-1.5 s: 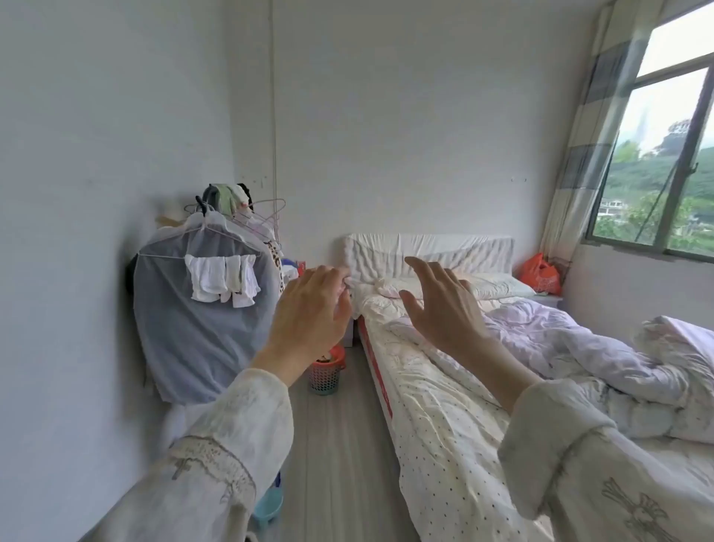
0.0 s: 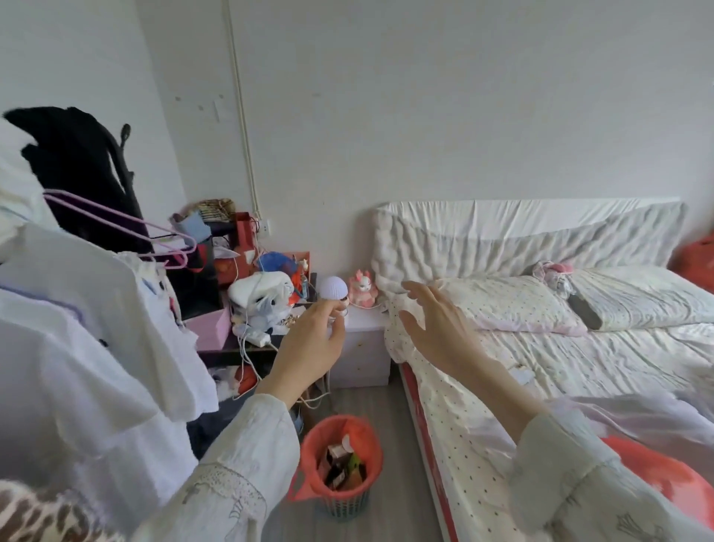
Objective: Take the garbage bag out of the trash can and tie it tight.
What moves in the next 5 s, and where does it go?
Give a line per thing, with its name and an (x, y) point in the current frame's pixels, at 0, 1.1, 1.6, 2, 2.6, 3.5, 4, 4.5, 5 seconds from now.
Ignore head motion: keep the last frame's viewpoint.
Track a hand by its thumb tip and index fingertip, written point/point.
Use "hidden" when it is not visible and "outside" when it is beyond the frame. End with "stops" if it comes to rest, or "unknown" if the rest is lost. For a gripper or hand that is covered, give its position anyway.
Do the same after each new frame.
red plastic garbage bag: (340, 457) (340, 457) (340, 457) (340, 454) (340, 449) (339, 450) (343, 443) (343, 437) (340, 433)
left hand: (341, 315)/(346, 302) (330, 440)/(329, 430) (306, 508)/(314, 475) (309, 492)/(316, 480) (322, 456)/(322, 460) (311, 461)/(291, 454) (302, 445)/(304, 445) (305, 437)/(306, 436) (308, 435)/(309, 437)
right hand: (402, 308)/(403, 278) (368, 429)/(366, 421) (367, 473)/(365, 456) (369, 475)/(368, 462) (336, 496)/(341, 487) (379, 456)/(374, 456) (386, 427)/(380, 432) (376, 416)/(379, 421) (369, 400)/(366, 399)

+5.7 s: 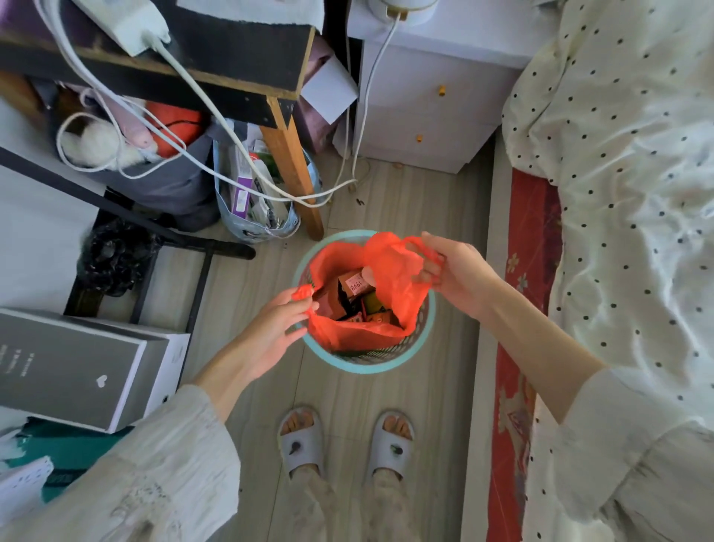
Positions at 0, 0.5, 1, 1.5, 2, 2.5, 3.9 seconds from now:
red plastic garbage bag: (364, 296) (393, 264) (389, 443) hidden outside outside (349, 507)
left hand: (314, 297)/(318, 287) (317, 230)/(320, 218) (258, 245)/(292, 237) unknown
right hand: (416, 239)/(405, 255) (466, 168)/(454, 188) (709, 256)/(651, 294) unknown

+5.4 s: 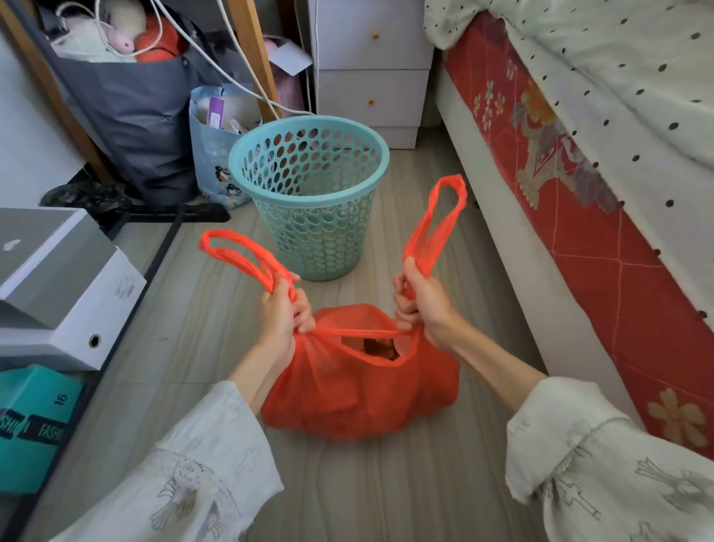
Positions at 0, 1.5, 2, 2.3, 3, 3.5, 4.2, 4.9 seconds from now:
red plastic garbage bag: (360, 374) (359, 385) (358, 382) (352, 376) (355, 377) (364, 360) (362, 350) (370, 351)
left hand: (286, 271)/(299, 283) (356, 299)/(350, 323) (339, 300)/(344, 308) (339, 317)/(347, 302) (330, 279)/(334, 282) (259, 310)/(248, 319) (267, 253)/(278, 271) (342, 296)/(333, 287)
right hand: (403, 256)/(401, 286) (402, 260)/(374, 289) (378, 304)/(369, 303) (387, 298)/(386, 284) (401, 271)/(387, 279) (469, 294)/(463, 316) (459, 251)/(451, 273) (394, 314)/(396, 313)

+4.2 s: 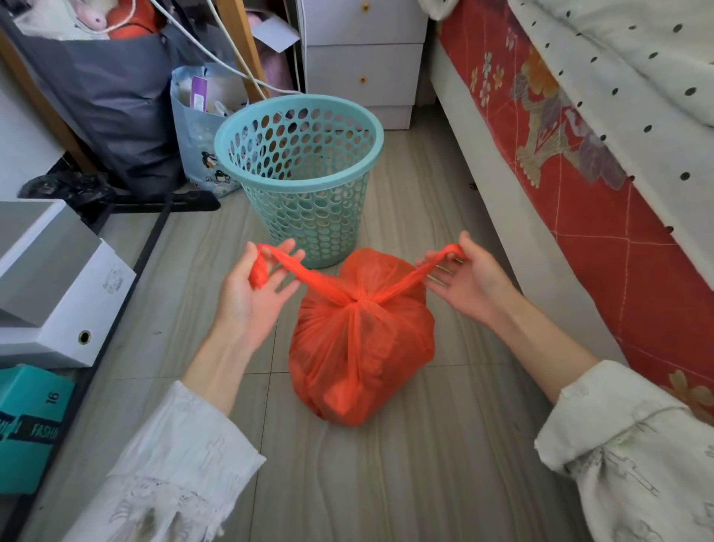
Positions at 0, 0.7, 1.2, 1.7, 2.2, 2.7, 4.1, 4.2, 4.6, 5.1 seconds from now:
red plastic garbage bag: (360, 339) (368, 339) (397, 337) (384, 355) (376, 362) (371, 383) (377, 375) (377, 377) (375, 377) (368, 378)
left hand: (257, 241)/(269, 260) (338, 283)/(328, 275) (352, 266)/(358, 303) (334, 265)/(339, 302) (309, 282)/(314, 302) (319, 259)/(337, 274) (339, 316)/(345, 318) (357, 338)/(363, 328) (370, 345)/(372, 343) (370, 337)/(362, 343)
right hand: (458, 233)/(451, 257) (391, 300)/(394, 300) (443, 277)/(445, 275) (442, 271)/(448, 272) (382, 272)/(383, 283) (362, 338)/(343, 351) (376, 310)/(380, 326) (376, 309)/(380, 324) (371, 346)/(362, 346) (361, 329)/(375, 332)

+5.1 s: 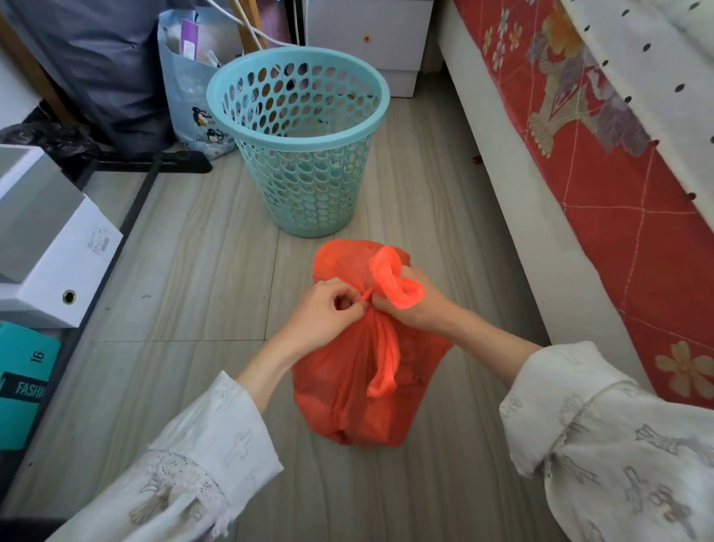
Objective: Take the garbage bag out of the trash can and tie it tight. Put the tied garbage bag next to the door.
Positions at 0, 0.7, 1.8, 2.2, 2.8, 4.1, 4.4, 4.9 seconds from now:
red plastic garbage bag: (366, 344) (359, 342) (358, 323) (373, 314) (345, 310) hidden hidden hidden
left hand: (370, 304)/(361, 310) (356, 309)/(354, 312) (361, 306)/(352, 312) (378, 308)/(369, 314) (327, 313)/(326, 315) unknown
right hand: (362, 295)/(375, 298) (375, 311)/(364, 293) (386, 257)/(388, 259) (404, 247)/(409, 248) (386, 269)/(397, 261) unknown

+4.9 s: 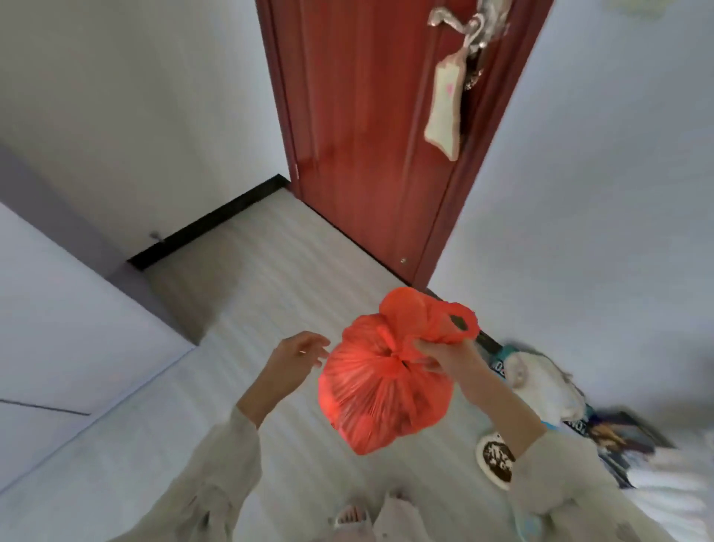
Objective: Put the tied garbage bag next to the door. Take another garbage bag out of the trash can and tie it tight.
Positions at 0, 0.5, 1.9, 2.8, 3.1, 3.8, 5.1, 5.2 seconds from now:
red plastic garbage bag: (389, 371) (310, 233) (264, 181) (265, 177) (250, 186) (250, 186) hidden hidden
left hand: (316, 345)/(329, 345) (234, 203)/(245, 201) (239, 166)/(245, 166) (238, 176)/(243, 178) (217, 151)/(220, 151) (131, 225)/(131, 220) unknown
right hand: (410, 342)/(416, 330) (296, 185)/(299, 189) (260, 157)/(262, 160) (262, 156)/(263, 161) (231, 134)/(231, 139) (124, 158)/(130, 170) unknown

